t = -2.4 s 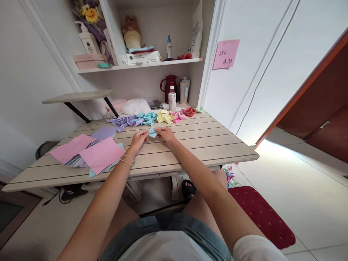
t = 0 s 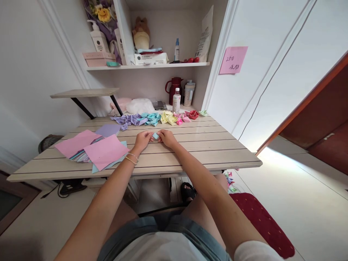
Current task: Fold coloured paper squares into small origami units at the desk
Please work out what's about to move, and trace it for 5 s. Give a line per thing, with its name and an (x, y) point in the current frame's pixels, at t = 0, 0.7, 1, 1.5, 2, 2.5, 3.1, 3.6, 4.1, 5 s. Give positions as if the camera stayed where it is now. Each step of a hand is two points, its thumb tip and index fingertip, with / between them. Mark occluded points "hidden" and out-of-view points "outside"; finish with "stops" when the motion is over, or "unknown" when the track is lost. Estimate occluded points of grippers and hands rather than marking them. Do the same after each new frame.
left hand: (155, 134)/(154, 136) (159, 139)/(158, 135) (160, 143)/(158, 137) (161, 144)/(157, 137) (161, 144)/(156, 137) (158, 138)/(154, 135) (158, 137)/(155, 136) stops
right hand: (158, 133)/(156, 137) (159, 133)/(157, 133) (160, 135)/(158, 138) (159, 136)/(155, 128) (159, 136)/(155, 127) (159, 136)/(154, 129) (157, 134)/(155, 128) (157, 134)/(155, 135) (157, 137)/(155, 132) (159, 133)/(158, 132)

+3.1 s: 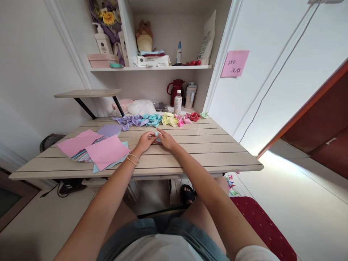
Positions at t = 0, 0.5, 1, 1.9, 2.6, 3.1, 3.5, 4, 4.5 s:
right hand: (159, 135)/(156, 129) (158, 135)/(156, 136) (158, 138)/(156, 133) (160, 135)/(159, 133) (157, 138)/(159, 135) stops

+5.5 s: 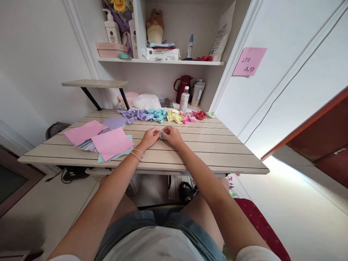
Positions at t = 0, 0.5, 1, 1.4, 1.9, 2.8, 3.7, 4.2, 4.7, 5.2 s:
left hand: (161, 134)/(162, 134) (161, 135)/(162, 134) (161, 135)/(162, 135) (160, 136)/(163, 137) (162, 141)/(164, 139) (160, 134)/(162, 136) stops

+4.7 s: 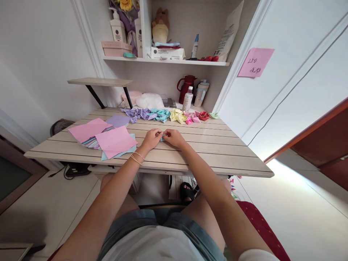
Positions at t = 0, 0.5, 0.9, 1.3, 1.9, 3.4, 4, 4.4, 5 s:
light blue folded origami piece: (162, 138) (162, 136) (164, 133) (165, 130) (163, 133) (163, 135) stops
left hand: (162, 134)/(164, 135) (161, 132)/(162, 133) (163, 130)/(160, 127) (163, 130)/(163, 130) (165, 133)/(162, 133) (163, 133)/(162, 133) (162, 134)/(162, 136) stops
right hand: (164, 138)/(164, 137) (164, 137)/(164, 137) (164, 133)/(165, 133) (166, 130)/(167, 131) (166, 135)/(165, 134) (164, 136)/(165, 139) stops

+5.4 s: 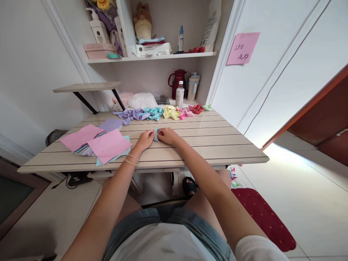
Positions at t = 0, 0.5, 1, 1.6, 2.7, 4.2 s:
left hand: (156, 133)/(157, 136) (156, 133)/(157, 136) (155, 133)/(157, 136) (155, 134)/(157, 135) (155, 135)/(157, 136) (154, 131)/(149, 132)
right hand: (159, 136)/(160, 139) (158, 136)/(160, 138) (158, 137)/(159, 138) (158, 137)/(159, 138) (158, 137)/(159, 138) (155, 135)/(155, 133)

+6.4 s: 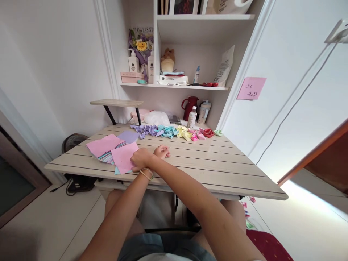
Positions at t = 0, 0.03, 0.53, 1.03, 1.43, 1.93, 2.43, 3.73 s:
pink paper square: (125, 156) (125, 156) (124, 153) (172, 146) (171, 146) (174, 142) (172, 142) (169, 142)
left hand: (169, 152)/(167, 149) (169, 152)/(167, 149) (169, 151)/(169, 150) (171, 149)/(162, 139) (171, 148)/(163, 142) (166, 143)/(162, 146) (167, 144)/(159, 139) (170, 150)/(169, 146)
right hand: (148, 152)/(147, 152) (149, 152)/(147, 151) (143, 149)/(140, 151) (181, 148)/(179, 147) (178, 149)/(178, 150) (182, 145)/(184, 144) (179, 148)/(175, 147) (175, 152)/(171, 151)

